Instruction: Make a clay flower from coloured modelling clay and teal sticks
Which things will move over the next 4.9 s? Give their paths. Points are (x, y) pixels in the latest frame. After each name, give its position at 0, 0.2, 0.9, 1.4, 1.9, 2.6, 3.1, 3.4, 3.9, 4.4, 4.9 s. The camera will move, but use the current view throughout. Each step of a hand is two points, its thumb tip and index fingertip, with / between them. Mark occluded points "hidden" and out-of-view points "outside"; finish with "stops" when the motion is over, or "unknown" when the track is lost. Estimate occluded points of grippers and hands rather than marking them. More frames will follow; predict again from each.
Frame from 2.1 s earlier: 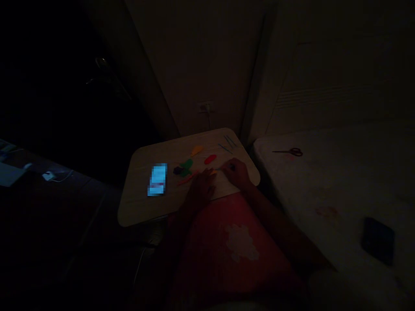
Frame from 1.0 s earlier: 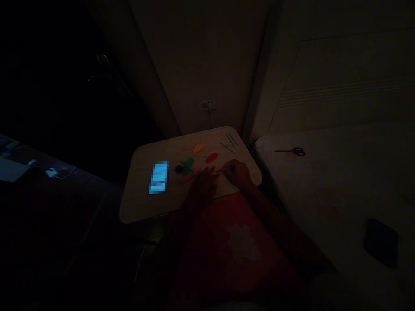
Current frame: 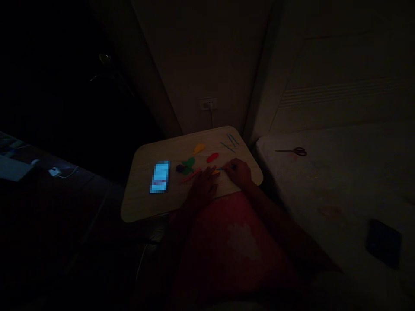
teal plastic clay knife: (220, 168) (220, 167) (220, 168) (220, 167) (219, 168) (220, 169) (220, 167) (226, 161) (226, 161) (230, 153) (224, 165)
left hand: (215, 185)/(220, 174) (215, 185)/(221, 174) (215, 185)/(219, 172) (215, 185)/(219, 173) (215, 186)/(219, 173) (215, 186)/(220, 173) (216, 186)/(220, 173) (211, 181)/(212, 169) (212, 182)/(218, 175) (216, 185)/(222, 177) (214, 184)/(218, 173)
right hand: (226, 165)/(226, 167) (226, 165)/(227, 167) (225, 167)/(226, 168) (226, 166)/(226, 167) (224, 167)/(225, 168) (225, 166)/(226, 168) (226, 166)/(226, 167) (233, 159)/(232, 162) (233, 160)/(231, 161) (237, 158)/(233, 157) (229, 167)/(228, 168)

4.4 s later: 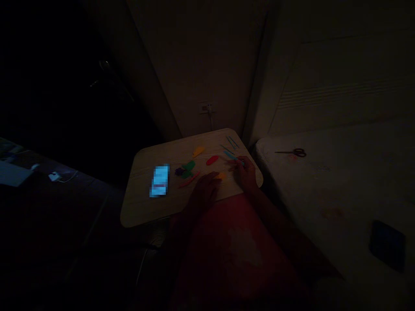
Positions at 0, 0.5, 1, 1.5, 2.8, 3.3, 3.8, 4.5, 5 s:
teal plastic clay knife: (230, 155) (224, 167) (225, 166) (225, 177) (225, 177) (225, 176) (227, 174) (224, 178) (224, 179)
right hand: (237, 161)/(233, 159) (229, 170)/(228, 171) (232, 169)/(228, 164) (232, 184)/(225, 177) (230, 182)/(224, 177) (231, 183)/(225, 177) (232, 179)/(226, 175) (229, 182)/(224, 178) (228, 182)/(224, 182)

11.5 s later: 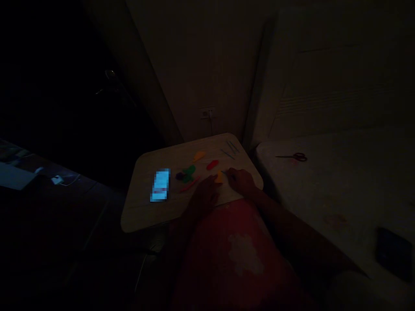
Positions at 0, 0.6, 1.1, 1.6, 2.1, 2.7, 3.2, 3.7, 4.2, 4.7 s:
teal plastic clay knife: (224, 173) (224, 175) (223, 177) (225, 176) (223, 178) (222, 179) stops
right hand: (228, 173)/(229, 175) (227, 177)/(228, 177) (227, 177)/(227, 178) (227, 178)/(228, 179) (226, 177)/(227, 180) (227, 181)/(227, 182) (227, 182)/(227, 183) stops

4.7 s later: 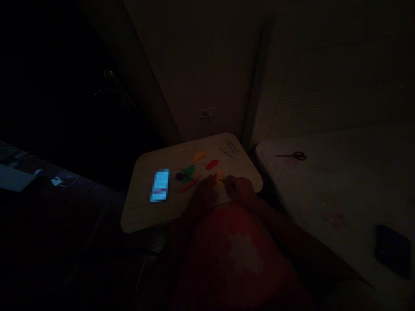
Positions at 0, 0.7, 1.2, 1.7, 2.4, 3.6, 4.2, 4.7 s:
teal plastic clay knife: (222, 181) (222, 184) (228, 174) (227, 174) (232, 171) (223, 167) (223, 165) (228, 163)
left hand: (216, 193)/(218, 176) (216, 193)/(216, 176) (219, 195)/(222, 178) (212, 189)/(217, 175) (219, 181)/(220, 178) (217, 178)/(217, 183) (215, 179)/(215, 179) (209, 179)/(214, 178)
right hand: (226, 183)/(227, 184) (225, 185)/(226, 187) (233, 176)/(231, 177) (232, 176)/(230, 176) (238, 173)/(236, 170) (222, 173)/(223, 177) (222, 171)/(223, 175) (225, 171)/(226, 171)

